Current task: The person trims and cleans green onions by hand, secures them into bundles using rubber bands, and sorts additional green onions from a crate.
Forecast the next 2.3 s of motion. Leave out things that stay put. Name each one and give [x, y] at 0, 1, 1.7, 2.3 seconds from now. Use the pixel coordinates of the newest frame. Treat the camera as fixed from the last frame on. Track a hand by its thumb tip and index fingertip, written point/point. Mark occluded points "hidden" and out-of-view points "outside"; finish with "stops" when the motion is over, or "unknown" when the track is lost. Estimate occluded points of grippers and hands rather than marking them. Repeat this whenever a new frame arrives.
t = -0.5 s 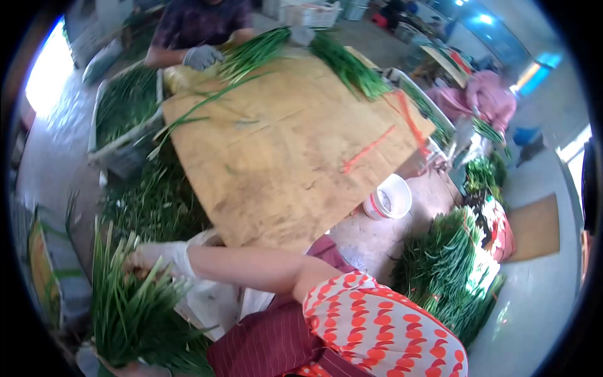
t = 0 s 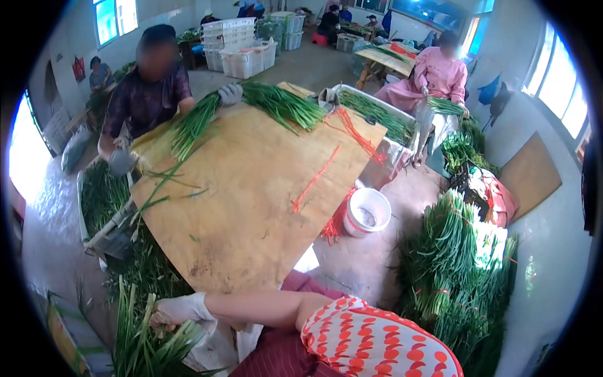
large bunch of green onions: [146, 347] outside outside outside
right hand: [152, 324]/[160, 333] [119, 254]/[119, 244] [129, 350]/[131, 350] [113, 261]/[113, 262]

